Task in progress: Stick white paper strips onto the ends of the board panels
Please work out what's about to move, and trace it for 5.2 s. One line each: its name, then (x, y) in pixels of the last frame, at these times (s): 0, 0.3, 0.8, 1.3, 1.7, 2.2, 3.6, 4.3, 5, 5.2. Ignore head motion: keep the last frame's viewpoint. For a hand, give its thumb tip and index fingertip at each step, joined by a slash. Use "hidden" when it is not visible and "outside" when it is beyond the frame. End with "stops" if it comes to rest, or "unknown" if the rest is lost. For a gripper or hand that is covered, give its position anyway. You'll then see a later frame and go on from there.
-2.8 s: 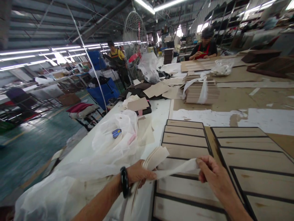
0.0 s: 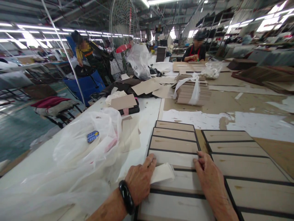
bundle of white paper strips: (157, 174) (157, 174) (157, 173) (155, 177) (154, 174) (156, 175) (150, 212) (137, 189) (161, 162) (161, 160)
left hand: (144, 181)/(156, 160) (144, 181)/(156, 160) (144, 181)/(156, 160) (145, 187)/(154, 162) (142, 184)/(154, 161) (142, 185)/(154, 161) outside (124, 194)/(129, 194) (150, 168)/(159, 148) (148, 166)/(159, 148)
right hand: (197, 160)/(197, 154) (200, 160)/(198, 153) (174, 175)/(180, 159) (187, 178)/(192, 161) (198, 167)/(199, 159) (196, 158)/(199, 156) (178, 195)/(179, 206) (188, 148)/(188, 152) (189, 146)/(194, 152) (192, 146)/(195, 152)

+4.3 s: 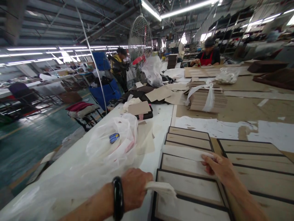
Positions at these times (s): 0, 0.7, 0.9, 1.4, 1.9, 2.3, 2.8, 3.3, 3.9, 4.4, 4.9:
bundle of white paper strips: (155, 187) (175, 166) (175, 164) (175, 163) (175, 162) stops
left hand: (145, 189)/(149, 190) (165, 170)/(173, 153) (163, 169)/(173, 152) (164, 168)/(173, 152) (163, 168)/(172, 151) (163, 168)/(172, 151) (161, 166)/(171, 150) (162, 165)/(171, 150) (163, 167)/(171, 151) (166, 163)/(172, 153) (165, 166)/(171, 151)
right hand: (202, 155)/(203, 159) (204, 153)/(209, 160) (208, 153)/(211, 160) (208, 154)/(210, 160) (208, 154)/(210, 159) (208, 153)/(210, 159) (208, 152)/(211, 157) (207, 152)/(211, 154) (211, 154)/(210, 155) (218, 147)/(216, 149) (205, 140)/(210, 146)

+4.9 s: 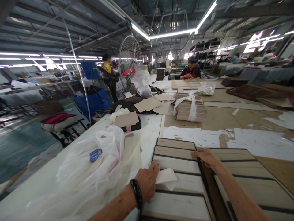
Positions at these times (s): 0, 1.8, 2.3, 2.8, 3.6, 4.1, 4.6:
bundle of white paper strips: (163, 177) (194, 184) (179, 156) outside hidden hidden hidden
pair of black-edged board panels: (175, 149) hidden hidden hidden outside stops
left hand: (152, 186)/(159, 166) (185, 185)/(191, 171) (178, 161)/(177, 160) unknown

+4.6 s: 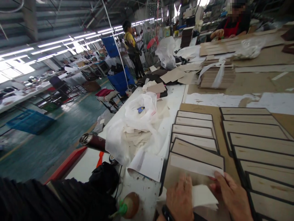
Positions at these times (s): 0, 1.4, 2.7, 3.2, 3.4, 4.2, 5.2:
bundle of white paper strips: (197, 196) (185, 177) (177, 171) (186, 182) (188, 186) (163, 174) (185, 159)
white paper strip: hidden hidden hidden hidden hidden (198, 164) (197, 149)
left hand: (187, 194)/(188, 177) (171, 183)/(180, 163) (164, 178)/(171, 161) (179, 188)/(185, 184) (189, 198)/(194, 205) (168, 184)/(169, 189) (173, 164)/(181, 149)
right hand: (217, 172)/(214, 178) (214, 170)/(217, 173) (218, 187)/(214, 176) (199, 189)/(199, 179) (198, 191)/(198, 186) (219, 165)/(216, 172) (215, 157)/(217, 165)

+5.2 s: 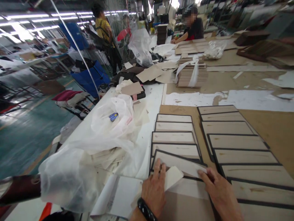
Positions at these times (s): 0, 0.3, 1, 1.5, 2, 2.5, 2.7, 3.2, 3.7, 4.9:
bundle of white paper strips: (169, 179) (170, 178) (170, 179) (171, 177) (171, 178) (176, 180) (170, 173) (169, 175) outside outside
left hand: (156, 191)/(164, 165) (155, 189)/(164, 165) (156, 189)/(165, 164) (155, 184)/(167, 164) (157, 188)/(167, 165) (162, 186)/(170, 163) (158, 181)/(165, 160) (156, 182)/(163, 163) outside outside
right hand: (201, 171)/(203, 179) (200, 170)/(203, 179) (200, 169)/(203, 178) (201, 167)/(208, 168) (203, 176)/(201, 166) (192, 182)/(179, 169) (194, 181)/(180, 167) outside/(222, 204) outside outside

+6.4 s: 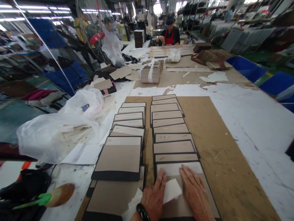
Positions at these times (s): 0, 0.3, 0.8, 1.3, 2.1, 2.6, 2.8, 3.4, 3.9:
bundle of white paper strips: (168, 192) (166, 193) (163, 191) (159, 195) (152, 194) (161, 200) (168, 184) (168, 179) (168, 177)
white paper strip: hidden hidden hidden hidden (168, 188) (174, 161) stops
left hand: (152, 197)/(165, 175) (152, 199)/(163, 174) (159, 202)/(164, 191) (165, 205)/(168, 211) (160, 206)/(166, 207) (155, 209)/(158, 196) (160, 189)/(165, 168) (159, 184)/(164, 164) (155, 183)/(164, 163)
right hand: (189, 182)/(181, 170) (203, 182)/(198, 169) (181, 192)/(178, 178) (172, 190)/(176, 194) (179, 181)/(175, 180) (191, 160)/(190, 163) (193, 160)/(192, 160) (194, 158)/(194, 159) (194, 157)/(194, 158)

